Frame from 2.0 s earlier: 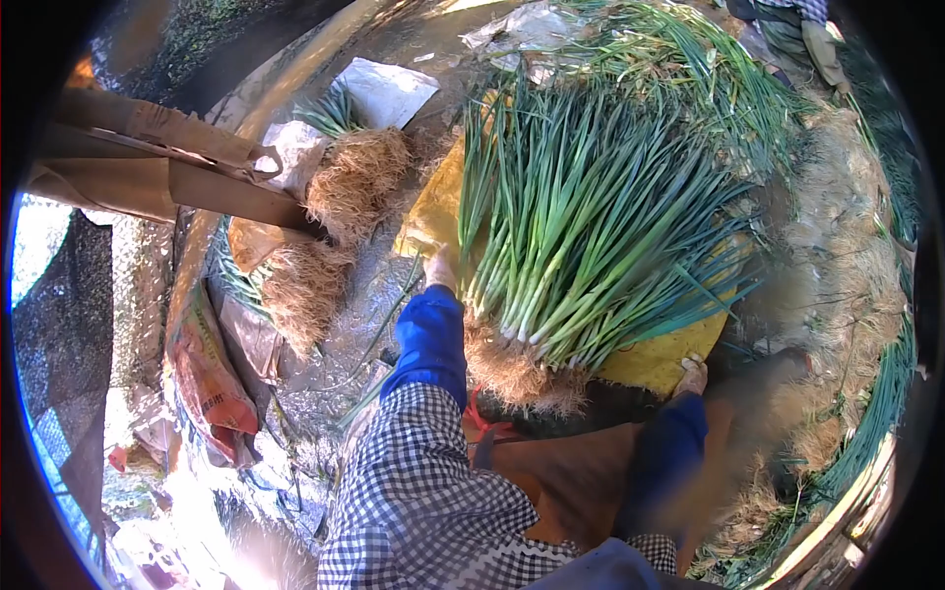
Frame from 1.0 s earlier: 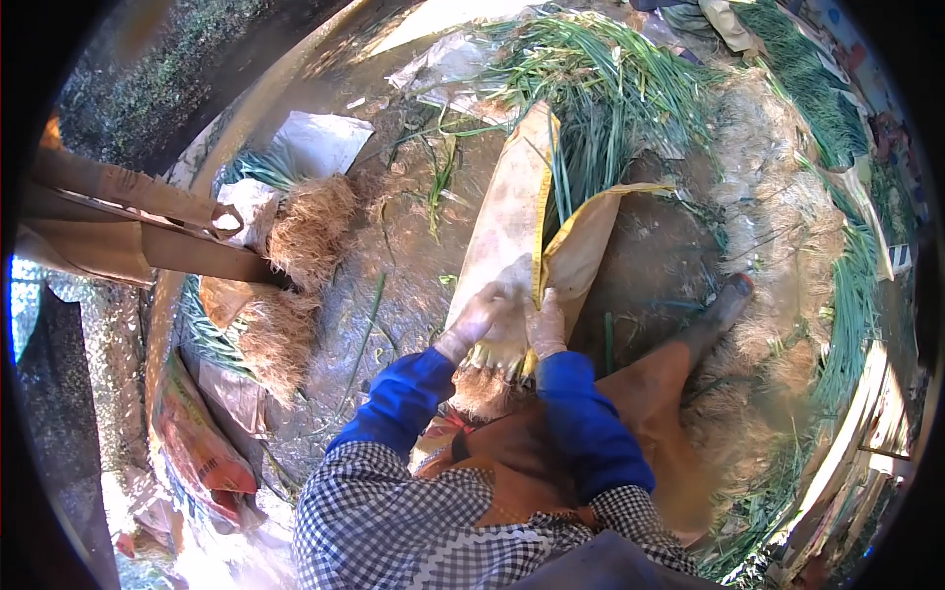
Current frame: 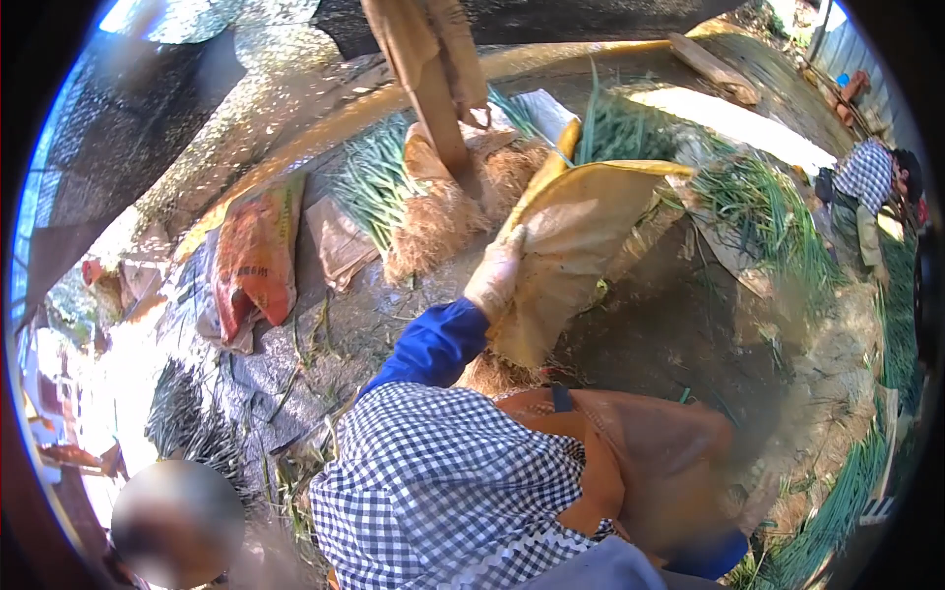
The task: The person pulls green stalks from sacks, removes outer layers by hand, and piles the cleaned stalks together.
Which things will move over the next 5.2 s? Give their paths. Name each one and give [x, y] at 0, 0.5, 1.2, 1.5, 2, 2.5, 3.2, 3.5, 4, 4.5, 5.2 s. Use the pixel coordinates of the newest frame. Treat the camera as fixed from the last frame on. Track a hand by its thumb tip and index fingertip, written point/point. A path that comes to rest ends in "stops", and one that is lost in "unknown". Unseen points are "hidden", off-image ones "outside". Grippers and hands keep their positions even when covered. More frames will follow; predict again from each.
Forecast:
yellow sack with a bundle of green onions: [569, 236] [314, 312] [330, 346] [325, 354] [320, 325] [297, 275] [336, 195] [345, 203] [347, 199] [383, 185] hidden
beige sack with a bundle of green onions: [406, 199] [406, 199] [406, 199] [406, 199] [415, 198] [422, 188] [412, 184] [407, 182] [417, 171] [417, 171] hidden
left hand: [519, 229]/[526, 238] [290, 322]/[292, 314] [328, 357]/[342, 351] [328, 367]/[339, 365] [327, 382]/[340, 383] [277, 327]/[288, 330] [336, 211]/[328, 210] [322, 215]/[328, 213] [329, 217]/[322, 212] [462, 217]/[470, 216] [543, 135]/[545, 144]
right hand: [770, 474]/[775, 463] [802, 318]/[800, 305] [495, 146]/[501, 137] [402, 198]/[410, 192] [353, 272]/[352, 270] [434, 163]/[433, 166] [421, 189]/[421, 187] [414, 187]/[412, 192] [419, 231]/[415, 226] [665, 296]/[646, 299] [644, 437]/[635, 439]

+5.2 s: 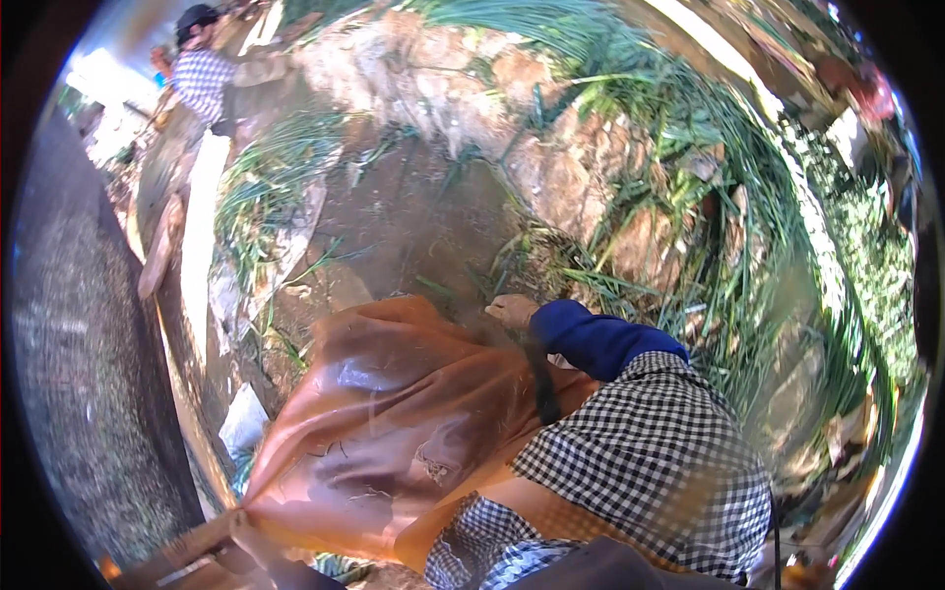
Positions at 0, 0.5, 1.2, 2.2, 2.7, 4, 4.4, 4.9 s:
worn pinkish sack with a round emblem: hidden [736, 213] [736, 213] [736, 213] [753, 187] hidden [714, 41] [340, 188]
bunch of unpeeled green onions: hidden hidden [696, 210] [701, 162] [688, 217] hidden hidden hidden
left hand: [243, 507]/[250, 501] [321, 313]/[320, 309] [347, 233]/[341, 230] [593, 181]/[591, 165] [582, 145]/[580, 131] [765, 108]/[761, 98] outside [262, 336]/[260, 310]
right hand: [487, 311]/[495, 314] [596, 403]/[596, 409] [680, 226]/[691, 219] [689, 216]/[695, 201] [741, 199]/[744, 201] unknown

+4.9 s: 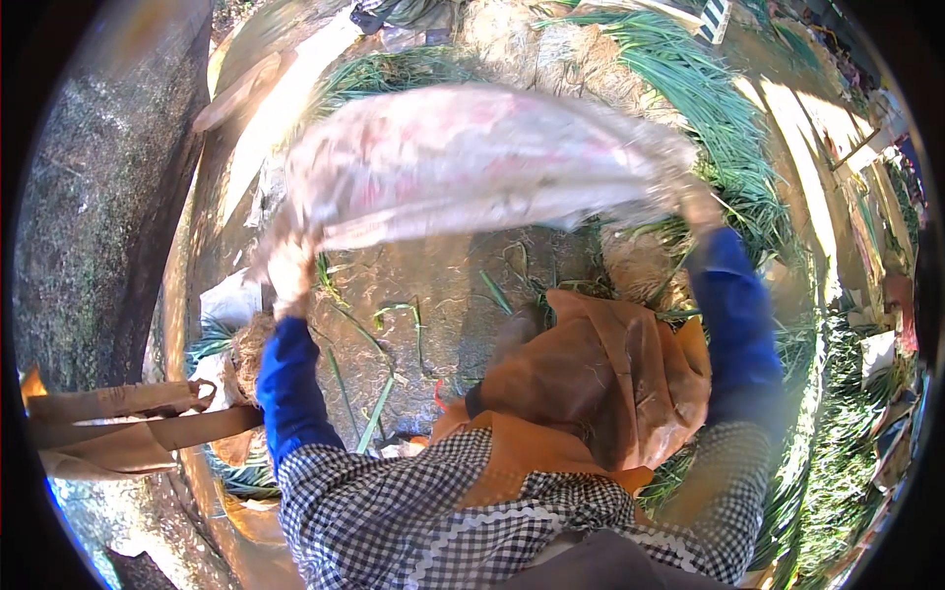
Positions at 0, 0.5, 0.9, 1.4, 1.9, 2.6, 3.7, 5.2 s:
worn pinkish sack with a round emblem: [480, 162] [442, 246] [534, 230] stops
orange sack with blue print: [740, 412] [740, 412] [742, 401] [796, 400] hidden [905, 358] [455, 237] hidden
left hand: [302, 248]/[316, 223] [394, 323]/[395, 308] [595, 246]/[611, 235] [702, 309]/[720, 298] [789, 445]/[837, 393] [754, 77]/[800, 70] [393, 314]/[395, 303] [672, 361]/[686, 366]
right hand: [668, 176]/[661, 179] [793, 337]/[789, 333] [731, 408]/[728, 404] [797, 393]/[799, 390] unknown

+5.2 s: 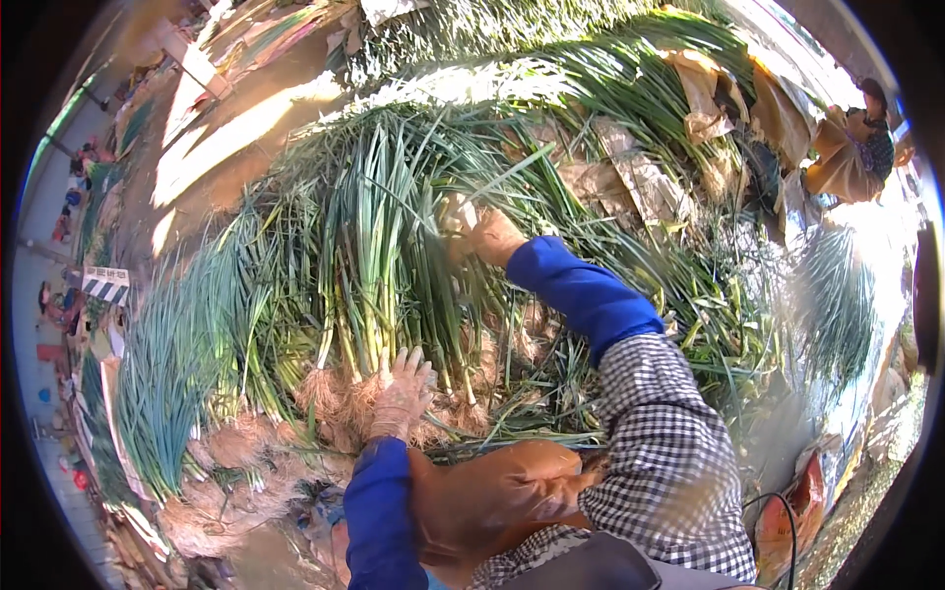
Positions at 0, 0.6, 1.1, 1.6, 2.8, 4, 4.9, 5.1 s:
white woven sack with faint print: [461, 221] [532, 296] [355, 397] [241, 575] outside outside stops
clump of loose onion leaves: hidden hidden hidden hidden hidden [659, 315] [656, 305] [651, 373]
left hand: [431, 394]/[432, 367] [537, 257]/[349, 215] [183, 395]/[181, 371] unknown
right hand: [474, 230]/[472, 232] [430, 165]/[413, 148] [686, 159]/[709, 118] [308, 214]/[307, 199] [367, 519]/[360, 521] [600, 309]/[617, 268] [609, 289]/[625, 268] [639, 399]/[648, 390]

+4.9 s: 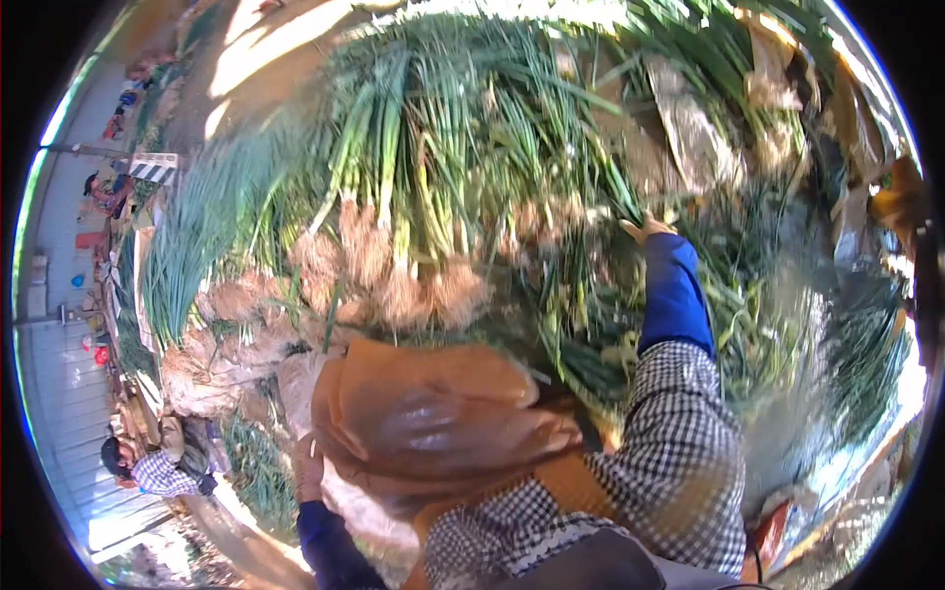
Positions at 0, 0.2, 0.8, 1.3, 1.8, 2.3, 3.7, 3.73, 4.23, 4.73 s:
clump of loose onion leaves: [642, 243] [634, 328] [558, 340] [558, 340] [558, 340] hidden hidden hidden hidden hidden
bunch of unpeeled green onions: [561, 162] [561, 162] [596, 149] [443, 127] [371, 183] [371, 183] hidden hidden hidden hidden
handful of green onions: hidden hidden hidden hidden [455, 176] [415, 157] [499, 263] [497, 266] [475, 282] [458, 270]
left hand: [317, 444]/[313, 433] [319, 453]/[317, 444] [322, 363]/[324, 353] [331, 289]/[334, 274] [358, 297]/[358, 278] [416, 305]/[417, 289] [530, 320]/[528, 303] [529, 321]/[527, 302] [514, 322]/[515, 320] [478, 326]/[494, 323]
right hand: [627, 231]/[652, 216] [628, 360]/[642, 355] [589, 194]/[600, 178] [451, 195]/[470, 167] [620, 369]/[622, 359] [437, 228]/[447, 209] [593, 336]/[599, 328] [592, 320]/[598, 307] [551, 384]/[556, 391] [481, 264]/[482, 255]

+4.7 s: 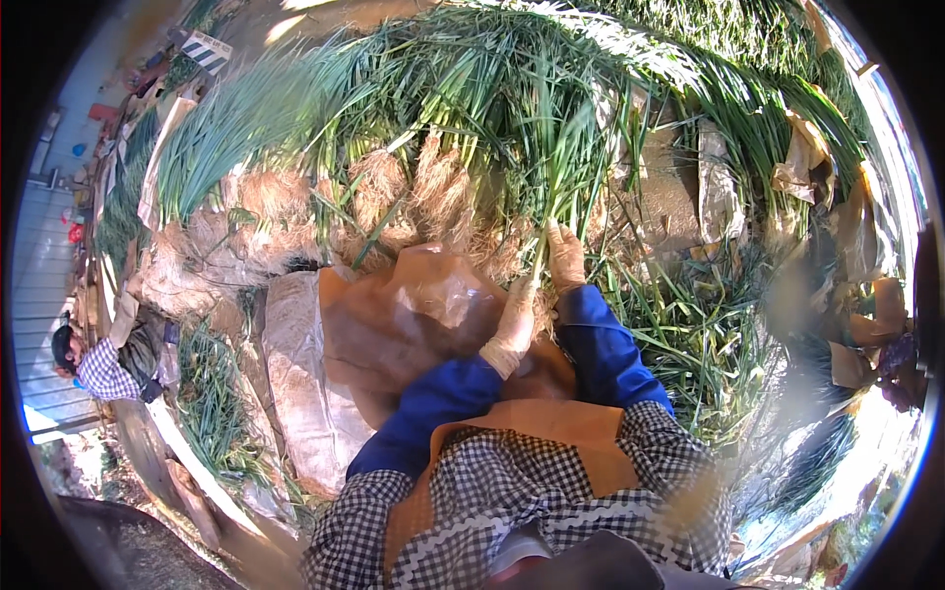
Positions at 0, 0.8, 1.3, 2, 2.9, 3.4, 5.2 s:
handful of green onions: [552, 221] [530, 241] [545, 210] [564, 256] [568, 258] [571, 220] [503, 253]
left hand: [530, 282]/[541, 285] [513, 276]/[527, 285] [520, 274]/[529, 270] [556, 313]/[567, 311] [555, 309]/[564, 309] [532, 258]/[550, 263] [551, 311]/[552, 308]
right hand: [545, 232]/[544, 226] [569, 335]/[566, 345] [568, 305]/[584, 303] [560, 279]/[545, 281] [583, 305]/[577, 295] [598, 302]/[598, 291] [566, 241]/[562, 250]

